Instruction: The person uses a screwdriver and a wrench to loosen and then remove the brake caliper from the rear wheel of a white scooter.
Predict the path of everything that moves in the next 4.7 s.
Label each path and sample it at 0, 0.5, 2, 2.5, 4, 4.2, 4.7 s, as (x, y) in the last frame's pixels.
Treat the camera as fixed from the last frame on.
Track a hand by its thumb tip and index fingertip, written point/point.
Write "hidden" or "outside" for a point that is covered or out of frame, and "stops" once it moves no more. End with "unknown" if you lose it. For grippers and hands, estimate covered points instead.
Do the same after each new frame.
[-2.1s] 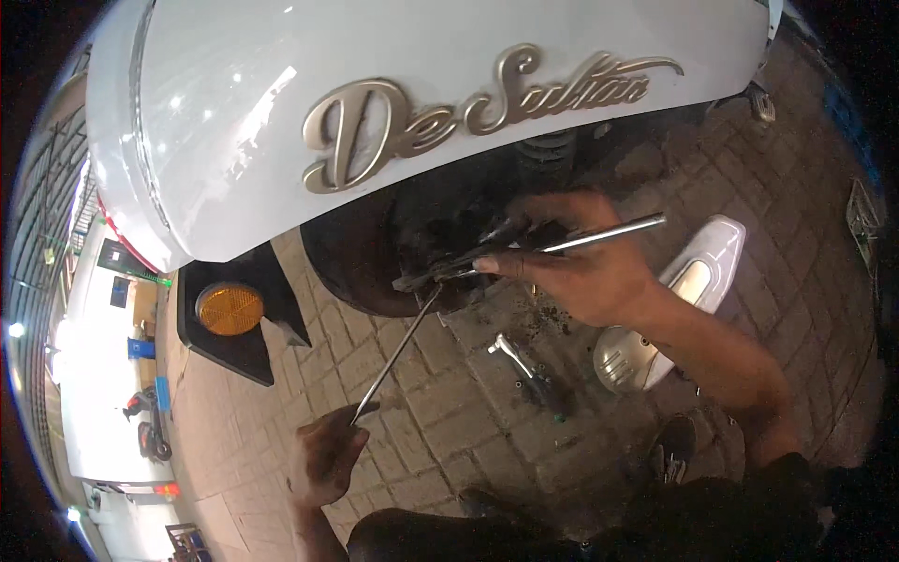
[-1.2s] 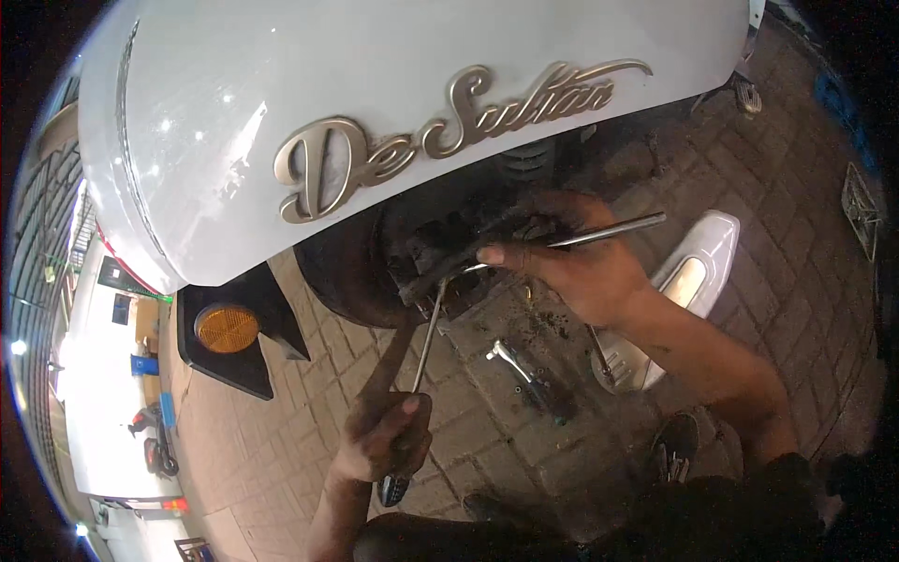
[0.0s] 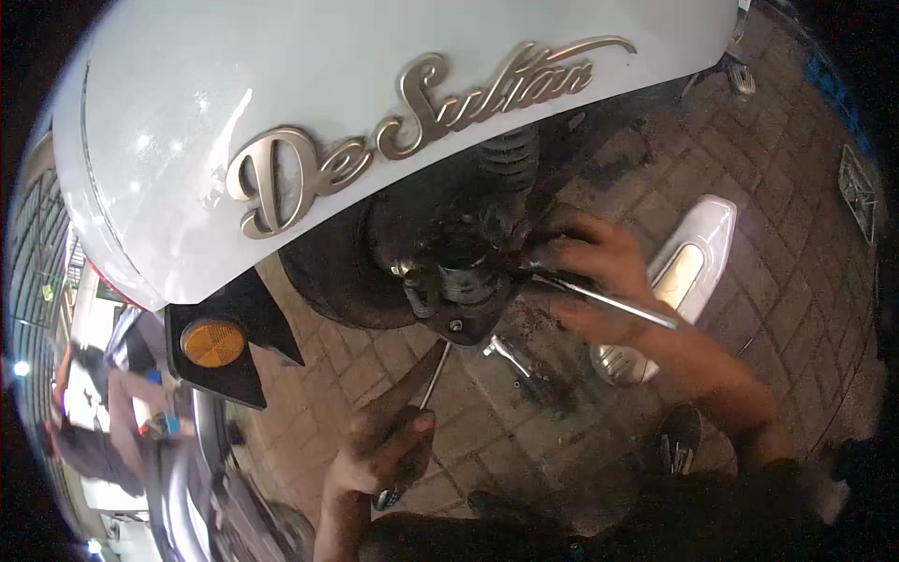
long screwdriver with yellow and black handle: (423, 407) (416, 403) (486, 413) (436, 425) (413, 429) (407, 452) (467, 480)
T-handle socket wrench: (597, 298) (558, 229) (649, 193) (566, 230) (532, 279) (516, 320) (527, 270)
black brake caliper with bracket: (461, 285) (457, 261) (474, 253) (435, 271) (431, 279) (428, 301) (414, 285)
left hand: (420, 435)/(417, 389) (426, 375)/(372, 313) (473, 297)/(440, 258) (443, 296)/(412, 269) (423, 313)/(391, 278) (425, 338)/(388, 291) (450, 317)/(393, 274)
right hand: (531, 300)/(528, 255) (504, 270)/(495, 215) (554, 230)/(551, 196) (523, 214)/(530, 215) (500, 262)/(489, 283) (497, 294)/(485, 309) (491, 254)/(477, 264)

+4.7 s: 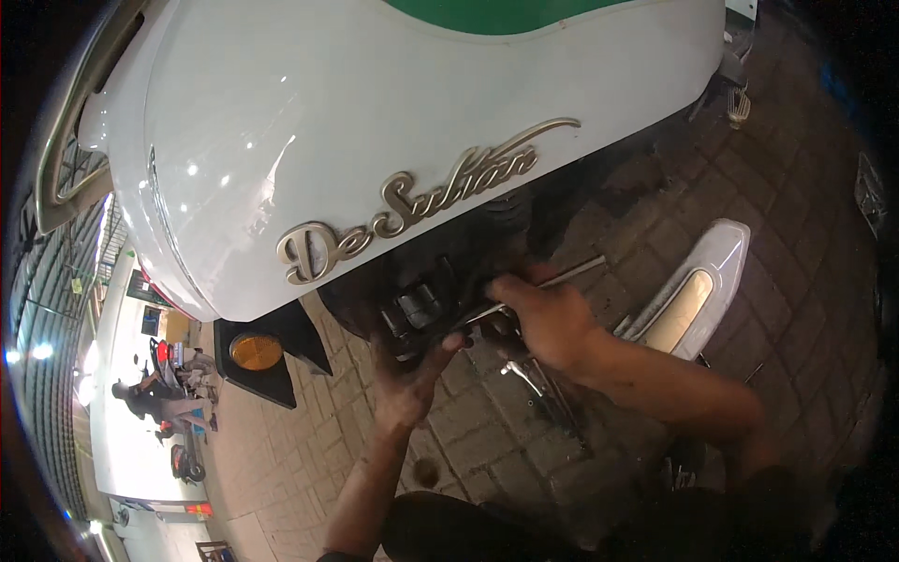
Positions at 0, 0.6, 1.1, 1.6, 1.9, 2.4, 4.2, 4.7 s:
long screwdriver with yellow and black handle: (426, 473) (426, 473) (426, 473) (426, 473) (426, 473) (477, 489) (382, 419) (402, 420)
T-handle socket wrench: (527, 299) (536, 317) (529, 294) (530, 316) (535, 322) (544, 310) (528, 295) (532, 300)
black brake caliper with bracket: (428, 309) (450, 310) (448, 306) (444, 316) (448, 322) (449, 311) (428, 296) (433, 300)
left hand: (457, 339)/(412, 298) (396, 311)/(450, 285) (391, 317)/(443, 288) (393, 325)/(445, 305) (409, 342)/(443, 328) (484, 490)/(467, 469) (360, 458)/(387, 454) (369, 458)/(403, 454)
right hand: (495, 285)/(485, 292) (530, 260)/(509, 291) (502, 247)/(505, 280) (474, 314)/(474, 299) (493, 312)/(490, 300) (505, 292)/(494, 285) (473, 292)/(475, 283) (477, 299)/(480, 284)

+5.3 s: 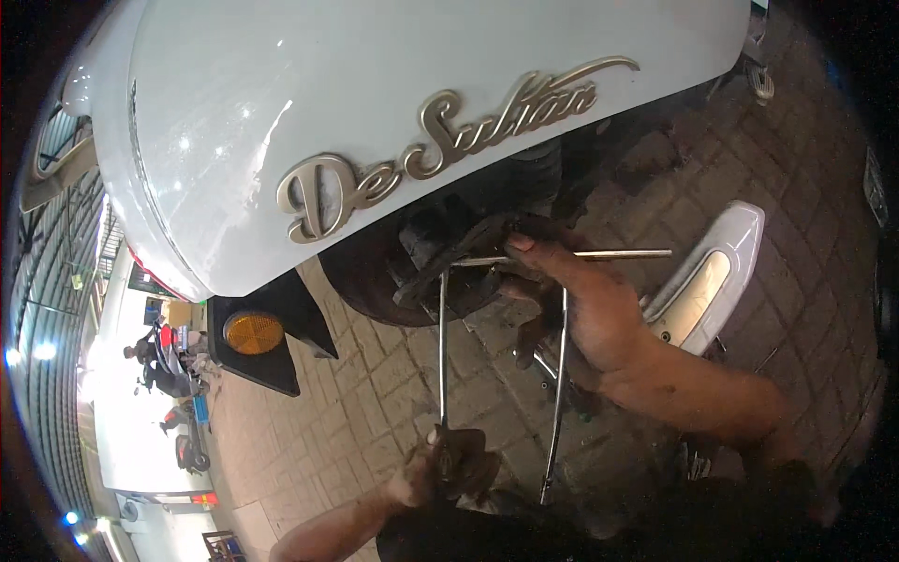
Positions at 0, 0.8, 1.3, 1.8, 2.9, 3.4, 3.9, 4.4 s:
long screwdriver with yellow and black handle: (444, 400) (446, 399) (444, 401) (448, 409) (464, 414) (502, 393) (540, 371) (575, 348)
T-handle socket wrench: (565, 264) (546, 273) (543, 272) (564, 264) (555, 289) (586, 307) (622, 307) (726, 347)
black brake caliper with bracket: (452, 253) (453, 250) (454, 253) (467, 260) (463, 269) (496, 322) (523, 323) (528, 322)
left hand: (430, 430)/(460, 469) (439, 418)/(518, 449) (444, 415)/(516, 440) (440, 410)/(528, 450) (479, 423)/(545, 460) (502, 399)/(501, 348) (539, 355)/(490, 297) (540, 340)/(508, 287)
right hand: (528, 241)/(507, 251) (531, 242)/(500, 245) (523, 244)/(497, 244) (542, 238)/(515, 250) (538, 266)/(513, 266) (557, 301)/(538, 290) (618, 289)/(595, 290) (752, 339)/(750, 304)

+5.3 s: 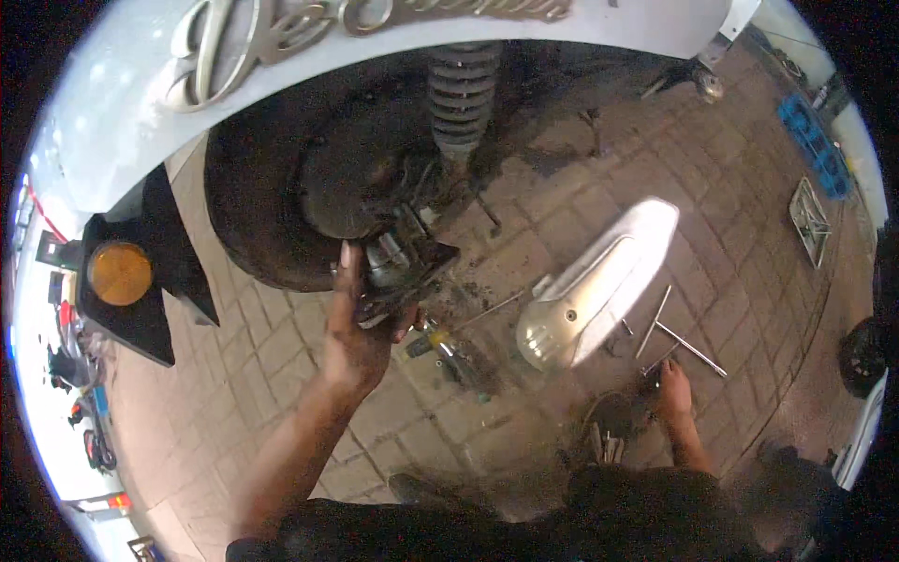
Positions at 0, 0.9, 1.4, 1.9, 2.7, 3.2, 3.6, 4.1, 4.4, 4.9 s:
long screwdriver with yellow and black handle: (464, 325) (464, 325) (464, 325) (464, 325) (464, 325) (464, 325) (464, 325) (464, 325) (464, 325) (443, 358)
black brake caliper with bracket: (398, 270) (435, 282) (426, 279) (420, 282) (417, 281) (419, 281) (413, 281) stops
small steel spanner: (652, 368) (577, 289) (459, 253) (446, 254) (447, 263) (465, 249) (464, 247) (505, 195) (526, 248) (427, 376)
left hand: (342, 258)/(387, 240) (466, 305)/(431, 266) (463, 305)/(403, 251) (451, 302)/(401, 249) (443, 297)/(401, 245) (441, 302)/(407, 235) (437, 306)/(408, 237) (433, 311)/(403, 232) stops
right hand: (657, 380)/(663, 362) (590, 304)/(585, 280) (479, 261)/(474, 224) (471, 292)/(452, 246) (470, 261)/(474, 243) (492, 260)/(482, 235) (488, 252)/(482, 223) (526, 217)/(530, 195) (537, 268)/(538, 245) (446, 383)/(437, 365)

